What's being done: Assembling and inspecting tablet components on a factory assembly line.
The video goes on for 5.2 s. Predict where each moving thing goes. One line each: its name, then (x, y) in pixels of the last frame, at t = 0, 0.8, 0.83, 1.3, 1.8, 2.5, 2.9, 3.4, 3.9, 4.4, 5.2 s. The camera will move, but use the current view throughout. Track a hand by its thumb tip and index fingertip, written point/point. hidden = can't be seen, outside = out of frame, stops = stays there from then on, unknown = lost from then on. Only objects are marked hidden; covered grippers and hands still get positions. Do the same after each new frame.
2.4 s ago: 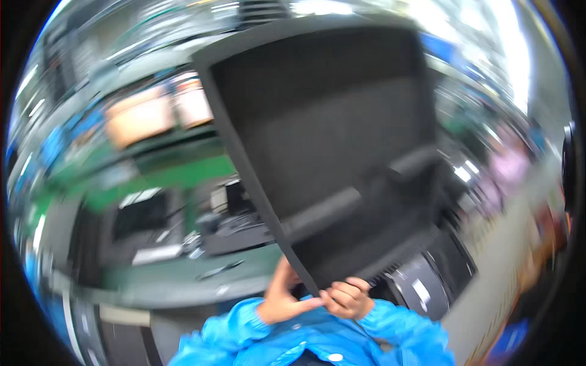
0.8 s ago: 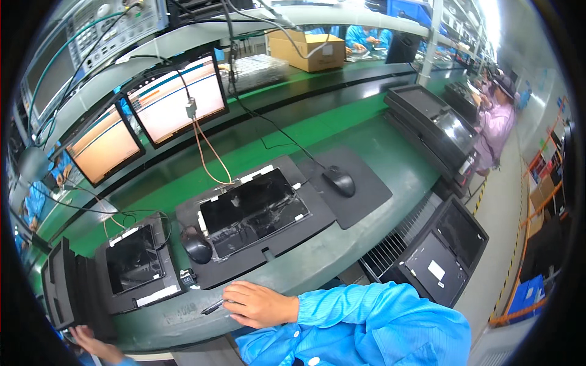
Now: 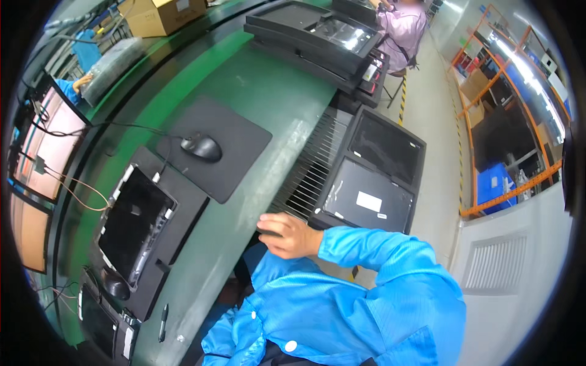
tablet in plastic film: (136, 224) (136, 224) (136, 224) (136, 224) (136, 224) (136, 224) (136, 224) (136, 224) (136, 224) (136, 224) (122, 233)
left hand: (231, 286)/(229, 286) (230, 272)/(230, 273) (230, 271)/(231, 272) (232, 274)/(231, 276) (243, 277)/(239, 277) (273, 282)/(270, 278) (285, 277)/(282, 272) (262, 290)/(255, 285) (249, 273)/(241, 266) (185, 281)/(155, 260) (142, 266)/(123, 241)
right hand: (270, 244)/(265, 240) (265, 247)/(260, 240) (265, 248)/(260, 241) (265, 249)/(261, 242) (260, 252)/(260, 247) (266, 251)/(261, 244) (267, 252)/(263, 245) (277, 246)/(272, 240) (275, 245)/(268, 237) (178, 184)/(165, 174) (158, 191)/(145, 170)

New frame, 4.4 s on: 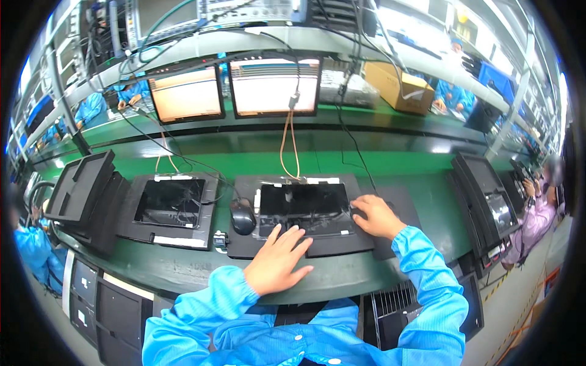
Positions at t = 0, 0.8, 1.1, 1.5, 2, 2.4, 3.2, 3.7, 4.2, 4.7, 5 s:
tablet in plastic film: (304, 210) (314, 207) (162, 229) (119, 338) (117, 317) (119, 310) stops
tablet in plastic film: (429, 333) (429, 333) (429, 333) (429, 333) (429, 333) (429, 333) (429, 333) (430, 330) (457, 316) (287, 244) (221, 220)
black cable with white plug: (360, 204) (367, 202) (351, 242) (351, 242) (351, 242) (351, 242) (351, 242) (351, 242) (351, 242) (351, 242) (345, 243)
left hand: (311, 272)/(310, 242) (296, 235)/(313, 212) (158, 268)/(155, 259) (111, 343)/(111, 338) (111, 321)/(111, 318) (125, 293)/(115, 286) (281, 286)/(284, 281) (282, 284)/(285, 279) (290, 292)/(299, 294) (257, 248)/(271, 242) (205, 234)/(212, 227)
right hand: (357, 219)/(355, 206) (367, 216)/(366, 196) (385, 218)/(392, 202) (401, 212)/(404, 198) (387, 228)/(391, 207) (385, 230)/(390, 211) (440, 311)/(449, 317) (438, 318)/(450, 318) (470, 310)/(477, 315) (357, 258)/(357, 238) (348, 252)/(350, 243)

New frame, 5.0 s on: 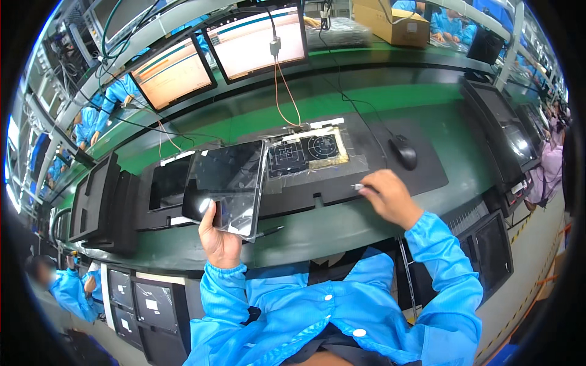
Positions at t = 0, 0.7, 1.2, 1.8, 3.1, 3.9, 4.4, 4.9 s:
tablet in plastic film: (225, 188) (233, 192) (238, 192) (335, 158) (303, 158) (316, 155) stops
tablet in plastic film: (169, 183) (169, 183) (169, 183) (169, 183) (169, 183) (168, 187) (131, 311) (168, 342)
black cable with white plug: (358, 187) (285, 192) (292, 189) hidden (358, 145) stops
black cable with black plug: (208, 175) (208, 175) (208, 175) (208, 175) (208, 175) (206, 170) (218, 184) (218, 184)
left hand: (211, 205)/(217, 197) (221, 208)/(228, 199) (233, 207)/(237, 198) (335, 215)/(323, 188) (284, 197)/(265, 167) (187, 208)/(179, 185) (122, 326)/(120, 320) (166, 362)/(160, 354)
right hand: (363, 196)/(363, 186) (292, 204)/(290, 194) (297, 200)/(299, 193) (396, 149)/(387, 145) (353, 181)/(356, 160) (209, 178)/(208, 167) (248, 173)/(250, 158) (255, 191)/(250, 168)

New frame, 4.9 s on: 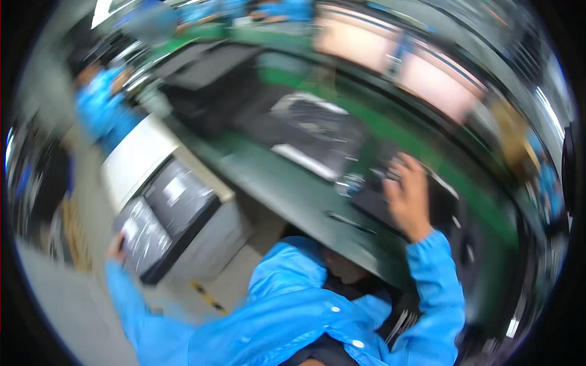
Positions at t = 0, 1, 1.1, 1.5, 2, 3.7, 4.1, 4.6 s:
tablet in plastic film: (142, 236) (137, 245) stops
tablet with glossy black screen: (525, 285) (525, 285) (525, 285) (526, 271) hidden (281, 223) (304, 250) (310, 254)
black cable with black plug: (341, 152) (341, 152) (341, 152) (341, 152) hidden (347, 140) (333, 199) (341, 214)
left hand: (122, 251)/(124, 241) (377, 255)/(379, 252) (384, 256)/(386, 253) (388, 263)/(389, 260) (381, 250)/(387, 243) (257, 230)/(258, 222) (275, 256)/(274, 253) (283, 261)/(280, 258)
right hand: (382, 184)/(390, 164) (513, 273)/(517, 272) (515, 278)/(517, 279) (524, 270)/(524, 280) unknown

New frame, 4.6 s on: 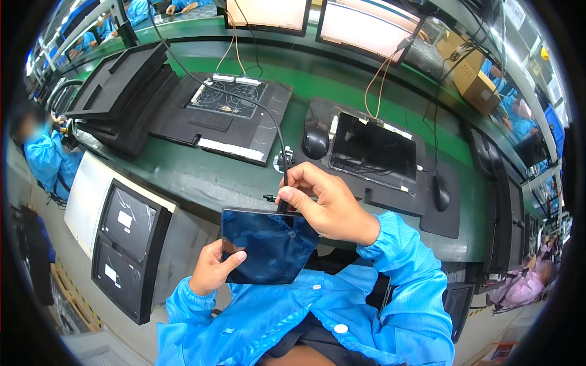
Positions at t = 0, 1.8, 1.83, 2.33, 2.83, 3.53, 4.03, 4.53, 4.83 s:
black foam tray: (510, 224) (510, 224) (510, 224) (510, 224) (514, 220) (250, 59) (106, 74) stops
tablet with glossy black screen: (268, 246) (235, 105) (234, 104) stops
black pen: (273, 198) (273, 198) (273, 198) (273, 198) (273, 198) (273, 198) (273, 198) (294, 207) (217, 229)
black cable with black plug: (283, 203) hidden hidden (279, 112) stops
left hand: (243, 258)/(241, 255) (218, 133)/(203, 101) (218, 132)/(203, 100) (222, 137)/(217, 102) (231, 101)/(229, 89) (294, 198)/(245, 168) (81, 101)/(80, 119) (96, 222)/(86, 221) (114, 283)/(101, 286)
right hand: (282, 197)/(287, 192) (264, 151)/(266, 121) (265, 152)/(267, 121) (491, 224)/(507, 220) (499, 253)/(511, 249) (328, 225)/(325, 216) (284, 219)/(284, 207) (317, 215)/(314, 204) (193, 238)/(189, 229)

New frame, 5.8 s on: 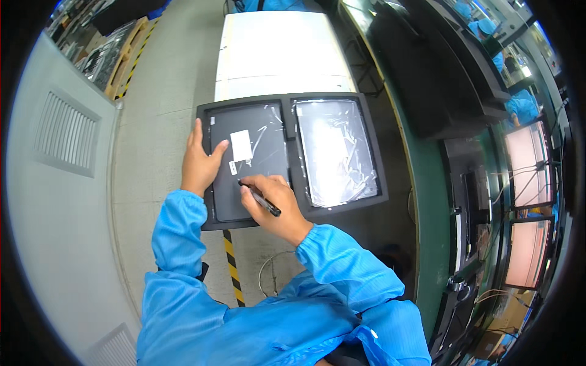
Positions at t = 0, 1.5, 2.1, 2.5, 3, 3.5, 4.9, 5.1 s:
black foam tray: (449, 73) (437, 54) (304, 154) (366, 181) stops
black foam tray: (467, 50) (452, 31) (441, 48) stops
black pen: (261, 199) (486, 97) (377, 206) (402, 264) (447, 301) stops
black foam tray holding two tablets: (458, 351) (458, 351) (458, 351) (458, 351) (458, 351) (468, 295) outside outside
left hand: (224, 145)/(197, 121) (216, 140)/(194, 118) (184, 155)/(196, 144) (304, 233)/(308, 180) (416, 296)/(435, 290) (430, 288)/(449, 282) (428, 275)/(440, 275) (428, 281)/(434, 280)
right hand: (245, 195)/(245, 185) (486, 97)/(489, 99) (372, 214)/(372, 201) (392, 273)/(404, 271) (453, 361)/(456, 362) (453, 344)/(455, 346) outside outside

